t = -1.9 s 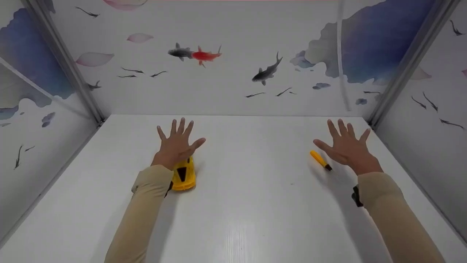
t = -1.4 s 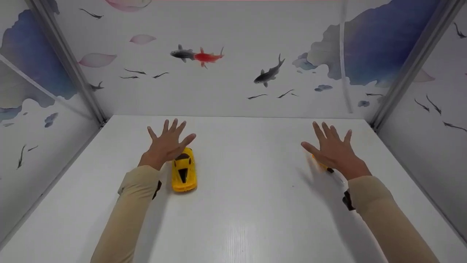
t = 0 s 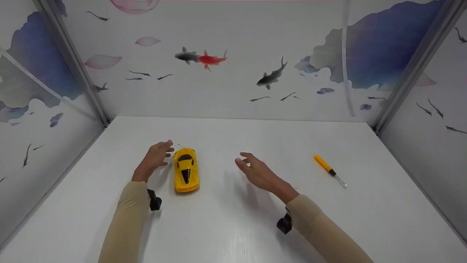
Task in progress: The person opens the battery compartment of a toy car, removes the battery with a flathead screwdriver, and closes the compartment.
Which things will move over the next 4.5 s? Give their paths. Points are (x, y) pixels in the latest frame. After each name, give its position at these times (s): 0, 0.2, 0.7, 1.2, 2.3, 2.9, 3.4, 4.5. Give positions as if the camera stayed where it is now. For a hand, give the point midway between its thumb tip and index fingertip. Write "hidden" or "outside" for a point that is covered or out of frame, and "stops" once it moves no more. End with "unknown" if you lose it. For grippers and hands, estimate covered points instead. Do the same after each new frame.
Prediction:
yellow toy car: (186, 170) (186, 170) (186, 170) (186, 171) (195, 169) (206, 168) (219, 161) (241, 158)
left hand: (176, 143) (178, 146) (182, 150) (182, 154) (184, 154) (189, 154) (198, 148) (219, 155)
right hand: (240, 157) (231, 162) (216, 175) (205, 185) (212, 179) (228, 173) (244, 164) (273, 154)

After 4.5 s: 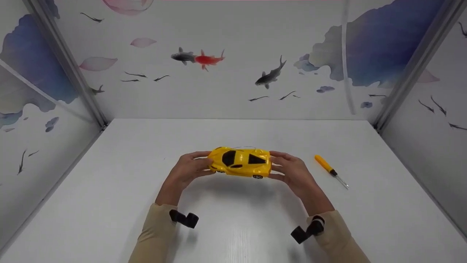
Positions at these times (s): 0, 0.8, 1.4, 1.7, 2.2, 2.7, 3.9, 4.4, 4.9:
yellow toy car: (240, 162) (247, 163) (249, 166) (250, 166) (249, 166) (249, 164) (251, 154) (252, 155) (251, 158)
left hand: (218, 158) (225, 159) (228, 161) (229, 162) (228, 161) (228, 159) stops
right hand: (273, 156) (279, 154) (278, 157) (279, 158) (278, 161) (277, 164) (282, 155) stops

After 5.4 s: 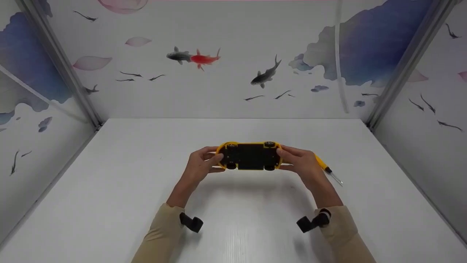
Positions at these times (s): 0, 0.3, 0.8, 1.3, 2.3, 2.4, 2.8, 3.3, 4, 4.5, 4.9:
yellow toy car: (250, 156) (250, 157) (252, 158) (253, 160) (248, 170) (248, 172) (248, 179) (248, 176) (250, 167) (245, 168) (243, 166)
black battery cover: (251, 157) (252, 157) (253, 157) (255, 158) (250, 168) (250, 171) (248, 177) (249, 174) (251, 166) (246, 166) (244, 165)
right hand: (280, 148) (282, 148) (283, 148) (283, 149) (270, 162) (269, 164) (265, 171) (265, 172) (264, 164) (259, 166) (258, 165)

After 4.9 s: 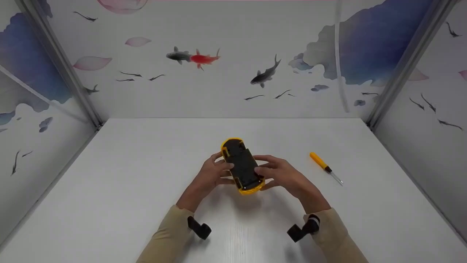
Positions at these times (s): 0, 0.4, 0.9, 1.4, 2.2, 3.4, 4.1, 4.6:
yellow toy car: (242, 166) (242, 164) (248, 166) (250, 174) (251, 184) stops
black battery cover: (244, 164) (244, 164) (248, 165) (250, 173) (251, 184) (251, 183) (252, 181) (261, 172)
left hand: (233, 158) (233, 158) (239, 160) (242, 165) (244, 176) stops
right hand: (257, 164) (257, 165) (261, 162) (265, 164) (260, 174) (262, 176) (263, 173) (271, 162)

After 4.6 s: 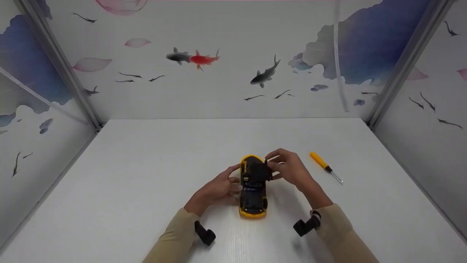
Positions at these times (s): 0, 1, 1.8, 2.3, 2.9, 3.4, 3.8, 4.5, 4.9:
black battery cover: (261, 172) (279, 163) (282, 172) stops
yellow-handled screwdriver: (326, 167) (326, 167) (326, 167) (326, 167) (326, 167) (315, 159) (312, 159) (306, 156) (298, 159)
right hand: (271, 162) (291, 157) (292, 165) (296, 157) (312, 156) (319, 157) (318, 158) (310, 152) (300, 149)

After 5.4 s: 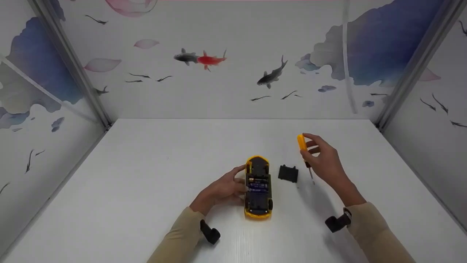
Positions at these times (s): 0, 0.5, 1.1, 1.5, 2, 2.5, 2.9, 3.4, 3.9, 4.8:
yellow-handled screwdriver: (306, 157) (297, 160) (292, 168) (291, 167) (287, 163) (284, 163) stops
right hand: (304, 144) (299, 143) (296, 148) (297, 148) (297, 149) (295, 150) (292, 153) stops

